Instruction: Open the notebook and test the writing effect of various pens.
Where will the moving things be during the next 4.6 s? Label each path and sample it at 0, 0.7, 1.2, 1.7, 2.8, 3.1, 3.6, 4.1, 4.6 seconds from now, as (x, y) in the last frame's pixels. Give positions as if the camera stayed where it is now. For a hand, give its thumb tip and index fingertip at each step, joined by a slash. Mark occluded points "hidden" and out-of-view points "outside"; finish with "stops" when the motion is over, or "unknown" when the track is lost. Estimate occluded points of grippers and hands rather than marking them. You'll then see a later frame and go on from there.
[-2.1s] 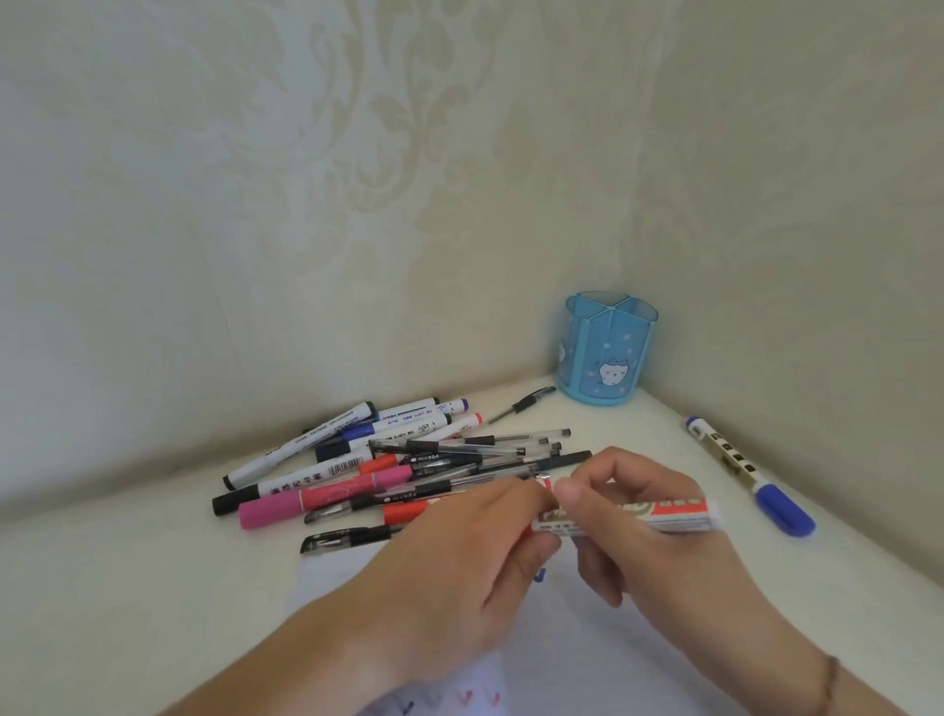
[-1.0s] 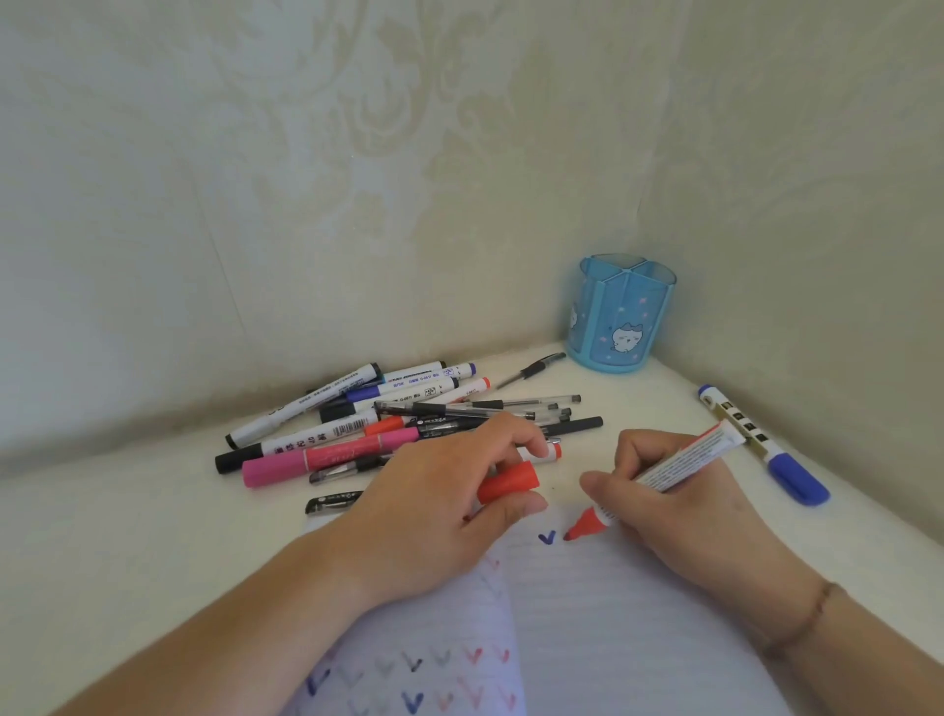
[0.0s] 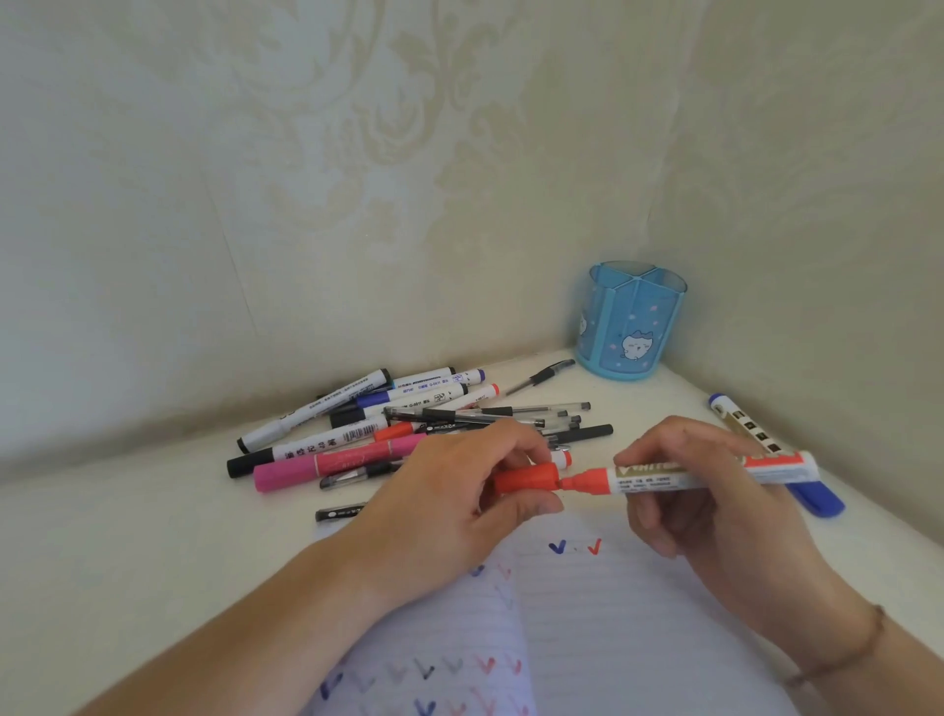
red marker with gold label: (681, 475) (661, 493) (749, 399) (701, 440) hidden hidden (654, 474) stops
red and white marker with red label: (558, 461) (558, 461) (558, 461) (558, 461) (580, 429) (647, 487) (710, 470) (737, 496) (736, 474)
left hand: (572, 504)/(558, 466) (597, 513)/(585, 496) (506, 440)/(498, 409) (428, 451)/(434, 445) (491, 535)/(535, 505) (542, 521)/(481, 541) (615, 479)/(622, 495) (665, 525)/(656, 531) (590, 489)/(610, 446)
right hand: (672, 442)/(619, 475) (617, 462)/(620, 502) (726, 372)/(704, 375) (685, 439)/(717, 409) (625, 404)/(624, 410) (623, 441)/(627, 444) (590, 451)/(658, 486) (625, 481)/(679, 517) (640, 461)/(681, 489)

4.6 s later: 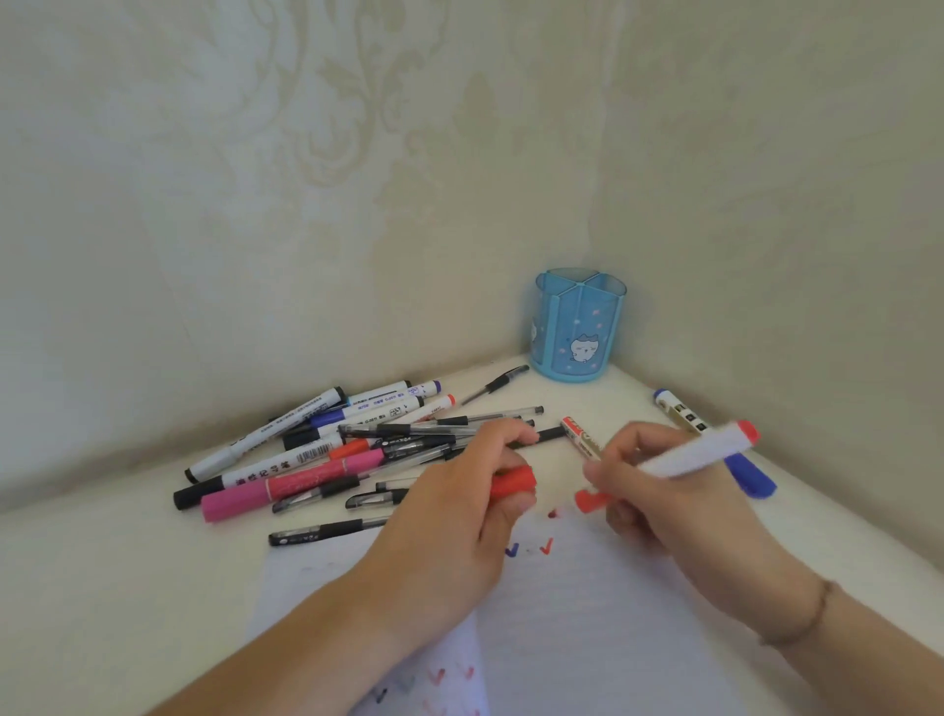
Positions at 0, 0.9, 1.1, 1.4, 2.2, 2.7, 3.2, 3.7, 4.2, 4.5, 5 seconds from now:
red marker with gold label: (584, 441) (584, 441) (584, 441) (584, 441) (584, 441) (584, 441) (584, 441) (643, 452) (666, 436) (680, 444) (715, 465)
red and white marker with red label: (664, 466) (662, 493) (669, 484) (679, 469) (649, 499) (744, 377) (611, 453) (654, 446) (676, 426) (669, 422) (650, 410)
thick pink marker: (292, 483) (292, 483) (292, 483) (292, 483) (292, 483) (292, 483) (292, 483) (292, 483) (340, 463) (417, 382) (642, 489)
left hand: (536, 491)/(551, 448) (539, 511)/(544, 485) (540, 507)/(546, 480) (539, 497)/(545, 468) (557, 480)/(563, 504) (515, 471)/(502, 439) (479, 467)/(465, 452) (371, 414)/(383, 400) (318, 451)/(325, 443) (378, 401)/(418, 372) (581, 512)/(570, 524)
right hand: (582, 460)/(619, 485) (585, 495)/(621, 521) (593, 479)/(635, 511) (644, 457)/(621, 472) (595, 488)/(624, 512) (690, 389)/(683, 383) (592, 474)/(617, 451) (639, 457)/(655, 444) (646, 427)/(656, 419) (612, 431)/(614, 416) (533, 504)/(589, 501)

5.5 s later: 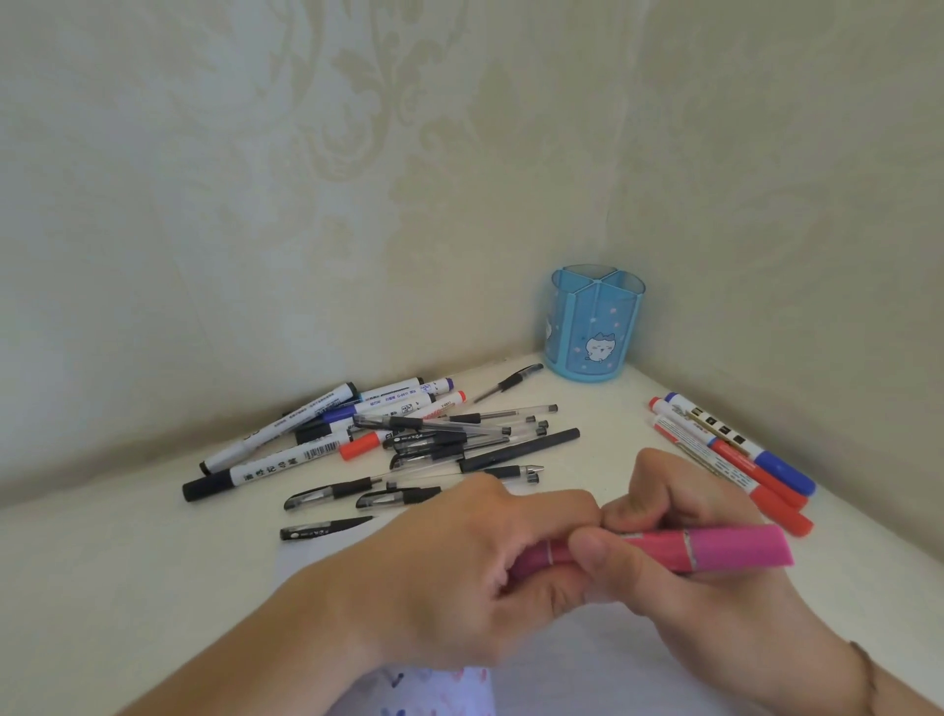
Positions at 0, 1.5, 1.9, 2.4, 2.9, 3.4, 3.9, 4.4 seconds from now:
thick pink marker: (649, 551) (689, 484) (705, 459) (684, 473) (652, 499) (657, 506) (648, 517) (638, 469)
left hand: (609, 566)/(580, 575) (552, 522)/(544, 468) (562, 507)/(558, 453) (561, 492)/(559, 463) (518, 423)/(544, 488) (529, 417)/(548, 512) (518, 436)/(543, 514) (520, 407)/(536, 424)
right hand: (589, 541)/(646, 554) (623, 477)/(666, 518) (680, 449)/(660, 467) (677, 433)/(651, 469) (636, 452)/(615, 502) (637, 458)/(616, 487) (648, 484)/(607, 510) (604, 472)/(581, 446)

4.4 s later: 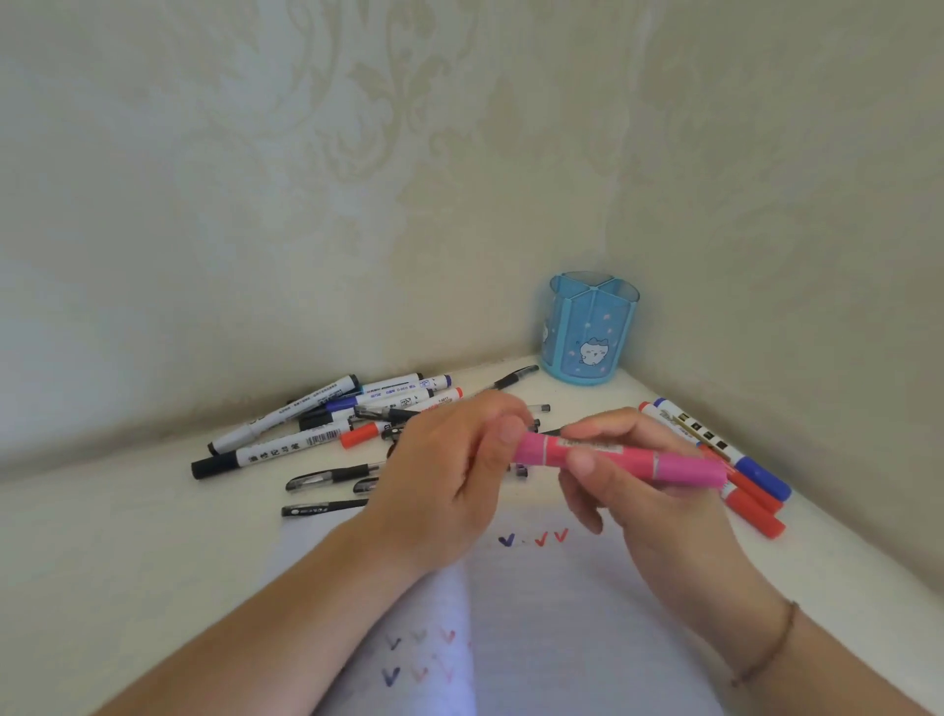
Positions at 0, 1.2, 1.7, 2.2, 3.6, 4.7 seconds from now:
slim white marker with red cap: (403, 413) (403, 413) (403, 413) (417, 408) (606, 477) (670, 473)
left hand: (509, 400)/(525, 419) outside outside (388, 426)/(372, 417) (573, 491)/(540, 490) (533, 493)/(532, 467)
right hand: (578, 459)/(562, 438) outside (523, 437)/(520, 440) (561, 471)/(558, 453) (576, 459)/(607, 483) (589, 468)/(651, 496)

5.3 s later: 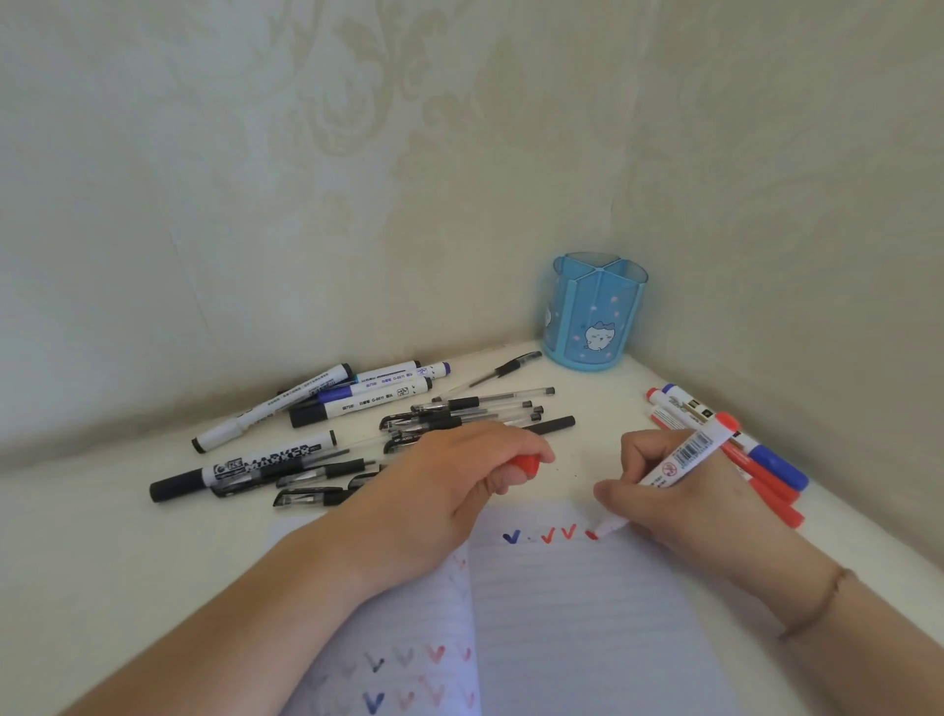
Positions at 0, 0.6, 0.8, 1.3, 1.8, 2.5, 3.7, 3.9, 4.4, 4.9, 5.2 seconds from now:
slim white marker with red cap: (667, 474) (663, 458) (669, 454) (620, 467) (641, 478) (659, 442) (643, 416) stops
white marker with black cap: (360, 402) (360, 402) (360, 402) (360, 402) (360, 402) (371, 394) (598, 502) (598, 520) (709, 382) (710, 448) (691, 463)
left hand: (519, 457)/(553, 448) (528, 456)/(544, 429) (522, 456)/(536, 439) (547, 453)/(541, 465) (566, 464)/(549, 498) (369, 401)/(365, 382) (581, 506)/(546, 512) (584, 539)/(557, 534) (454, 439)/(510, 392) (520, 478)/(541, 436) (517, 475)/(539, 445)
right hand: (596, 484)/(651, 507) (643, 444)/(609, 451) (644, 440)/(631, 447) (614, 463)/(591, 460) (583, 484)/(592, 481) (671, 461)/(712, 467) (572, 492)/(619, 510) (576, 506)/(619, 524) (732, 407)/(700, 396) (628, 450)/(696, 480) (614, 470)/(666, 490)

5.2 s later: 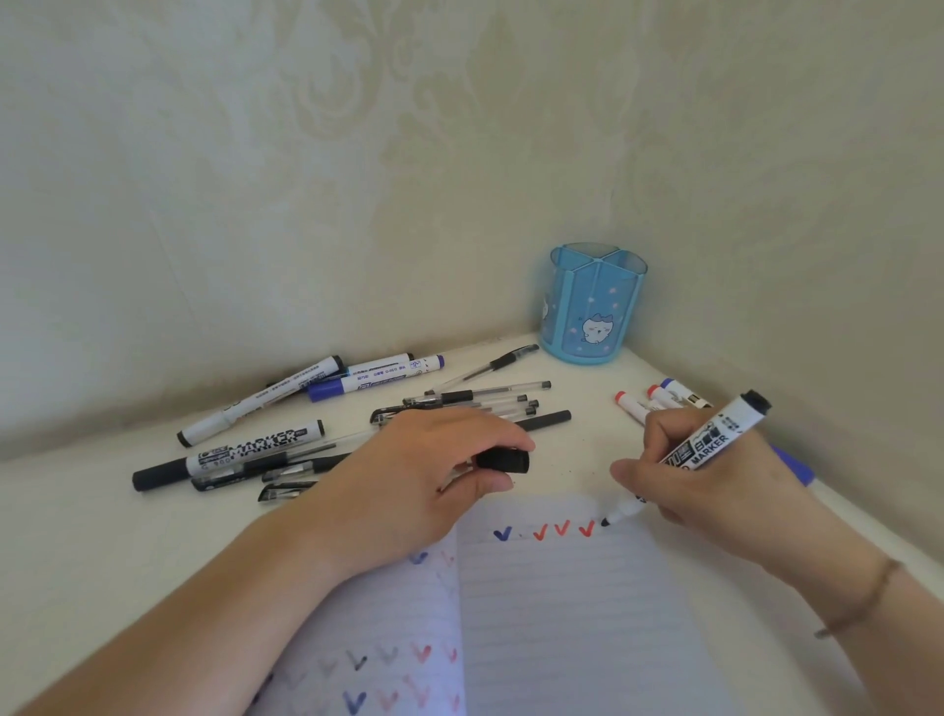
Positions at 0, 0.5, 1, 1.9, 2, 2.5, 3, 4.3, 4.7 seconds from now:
white marker with black cap: (689, 459) (710, 434) (645, 457) (641, 404) (675, 371) (650, 452) (646, 424) (625, 395) hidden
white marker with black ends: (261, 400) (261, 400) (261, 400) (261, 400) (261, 400) (256, 398) (264, 394) (600, 488) (680, 397)
left hand: (508, 470)/(532, 439) (519, 478)/(534, 439) (538, 476)/(545, 443) (557, 455)/(524, 481) (547, 466)/(542, 441) (316, 380)/(314, 353) (273, 387)/(292, 375) (553, 491)/(557, 484) (485, 437)/(524, 420)
right hand: (610, 466)/(663, 487) (607, 432)/(683, 466) (650, 454)/(594, 447) (596, 464)/(564, 418) (649, 402)/(606, 385) (638, 472)/(676, 469) (654, 428)/(679, 442) (584, 476)/(634, 506) (686, 414)/(636, 417)

